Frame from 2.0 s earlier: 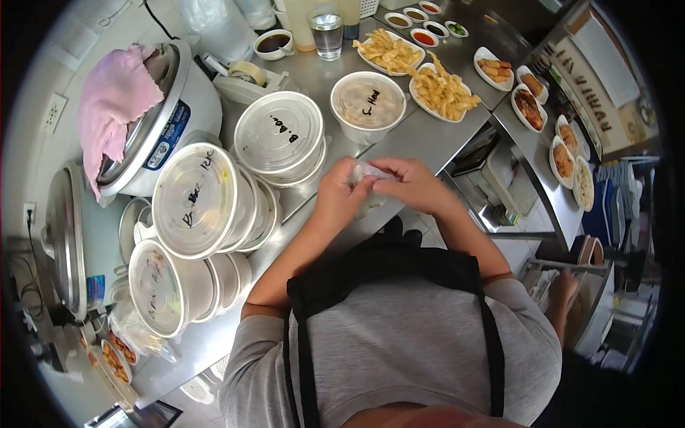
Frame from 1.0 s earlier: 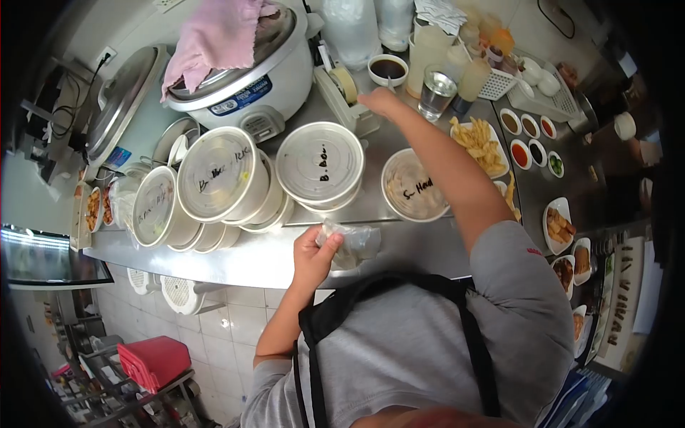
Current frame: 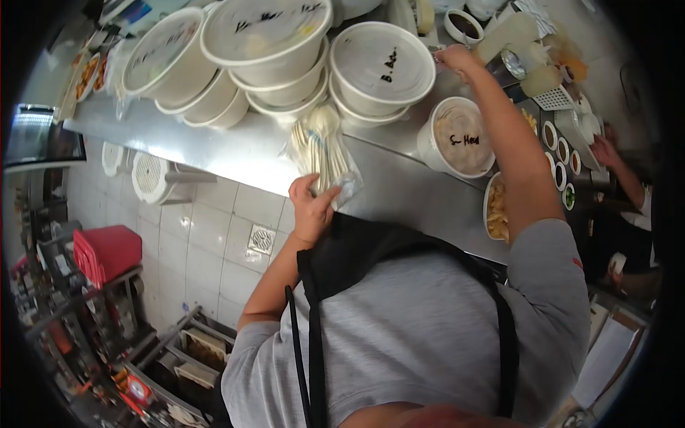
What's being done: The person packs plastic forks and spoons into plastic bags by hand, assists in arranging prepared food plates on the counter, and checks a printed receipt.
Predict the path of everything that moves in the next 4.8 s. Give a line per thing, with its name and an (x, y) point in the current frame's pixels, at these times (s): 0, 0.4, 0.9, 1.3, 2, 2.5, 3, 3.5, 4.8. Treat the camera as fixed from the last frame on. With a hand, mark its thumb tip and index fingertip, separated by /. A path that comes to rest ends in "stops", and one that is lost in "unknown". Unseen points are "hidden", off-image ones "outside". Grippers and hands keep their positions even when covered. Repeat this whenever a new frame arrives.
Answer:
clear bag of plastic cutlery: (321, 153) (321, 154) (320, 156) (317, 155) (317, 152) (319, 149) (284, 177) (152, 118) hidden
white plate of fried wonton strips: (496, 208) (496, 208) (496, 208) (496, 208) (496, 208) (496, 208) (496, 208) (496, 208) (518, 217)
right hand: (432, 52)/(436, 60) (433, 52)/(437, 59) (458, 81)/(450, 79) (341, 179)/(337, 178) (336, 178)/(340, 170) (336, 164)/(354, 151) (361, 154)/(362, 158) (371, 164)/(369, 163) (550, 273)/(552, 252)

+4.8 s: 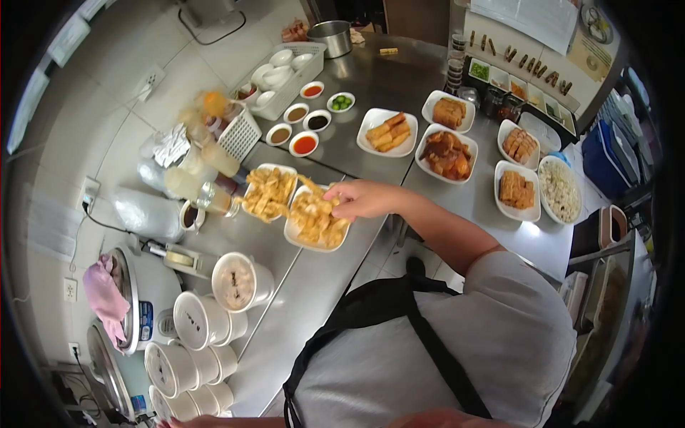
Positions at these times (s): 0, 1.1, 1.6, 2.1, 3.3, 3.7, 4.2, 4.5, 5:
white plate of fried wonton strips: (317, 217) hidden (344, 172) stops
white plate of spring rolls: (387, 133) (390, 109) (383, 85) (377, 67) (378, 56) stops
white plate of brown fried slices: (448, 112) (456, 109) (437, 97) (418, 77) stops
white plate of roast chicken: (446, 155) (446, 155) (446, 155) (446, 155) (446, 152) (436, 142) (405, 112) (397, 104) (391, 100)
left hand: (166, 415)/(156, 414) (388, 130)/(393, 132) (382, 103)/(373, 102) (375, 80)/(367, 80) (357, 71)/(357, 73) (339, 64)/(340, 67) (347, 61)/(348, 65) (340, 64)/(343, 65) (338, 60)/(342, 64)
right hand: (348, 201)/(337, 187) (462, 135)/(461, 139) (456, 115)/(453, 113) (435, 93)/(431, 92) (476, 140)/(458, 136) (467, 134)/(449, 130) (432, 116)/(424, 111) (424, 107)/(415, 103) (416, 99)/(410, 99)

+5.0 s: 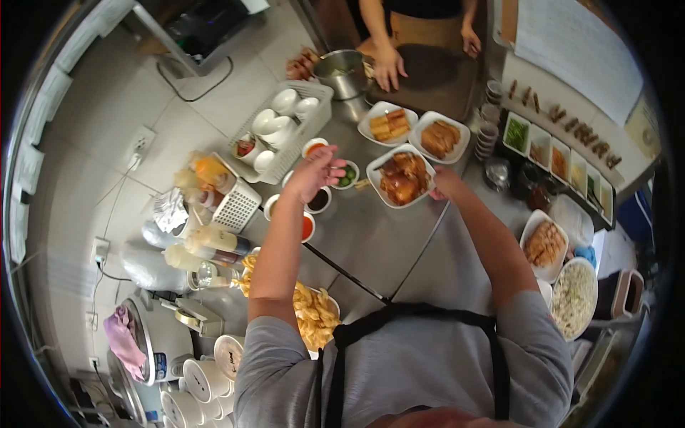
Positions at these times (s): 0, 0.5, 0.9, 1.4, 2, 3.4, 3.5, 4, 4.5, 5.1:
white plate of roast chicken: (402, 177) (403, 177) (448, 90) stops
wooden clothespin: (362, 184) (367, 182) (379, 201) (417, 203) (451, 215) (448, 175) (454, 186) hidden hidden hidden
left hand: (329, 150)/(337, 149) (365, 185)/(362, 176) (372, 209)/(367, 206) (404, 198)/(407, 199) (421, 220)/(421, 220) (446, 189)/(448, 192) (450, 196)/(451, 194) (440, 278)/(446, 240) (431, 279)/(438, 239) (443, 283)/(448, 244)
right hand: (433, 178)/(427, 175) (437, 170)/(435, 173) (446, 189)/(449, 195) (421, 205)/(415, 205) (448, 203)/(447, 197) (449, 176)/(448, 171) (457, 179)/(457, 173) (553, 116)/(553, 114) (539, 110)/(540, 105) (540, 345)/(550, 290)

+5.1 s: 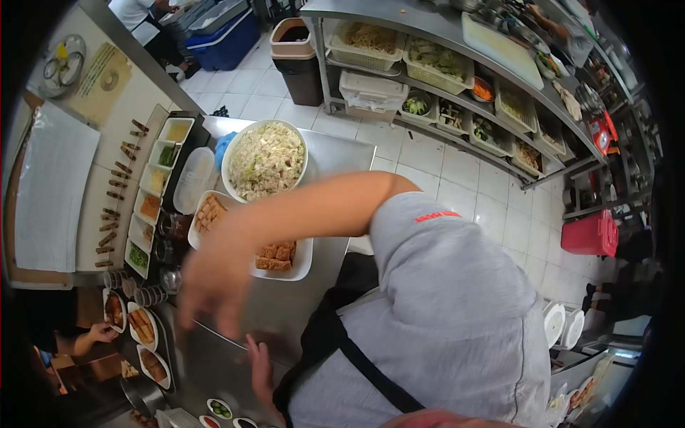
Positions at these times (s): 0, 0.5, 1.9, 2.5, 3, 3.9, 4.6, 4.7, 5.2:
printed paper receipt: hidden hidden hidden hidden hidden (241, 359) (244, 347) (243, 346) (247, 343)
left hand: (271, 338)/(238, 335) outside/(297, 368) outside/(345, 425) outside unknown
right hand: (234, 341)/(192, 327) (352, 344)/(309, 374) (311, 393)/(291, 389) (279, 368)/(275, 366) (273, 361)/(271, 358) (246, 340)/(229, 337) (256, 333)/(242, 335) (255, 334)/(246, 337) (244, 319)/(242, 322)

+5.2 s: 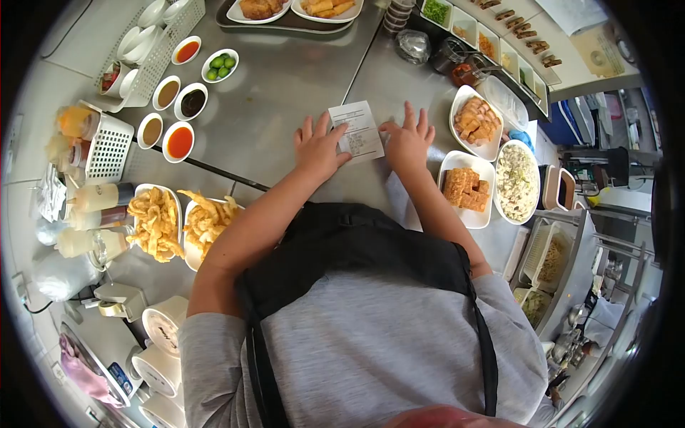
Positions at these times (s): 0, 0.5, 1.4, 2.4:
left hand: (345, 157)/(345, 126) (345, 157)/(346, 126) (341, 168)/(346, 148) (336, 169)/(344, 147)
right hand: (390, 135)/(383, 130) (384, 148)/(372, 139) stops

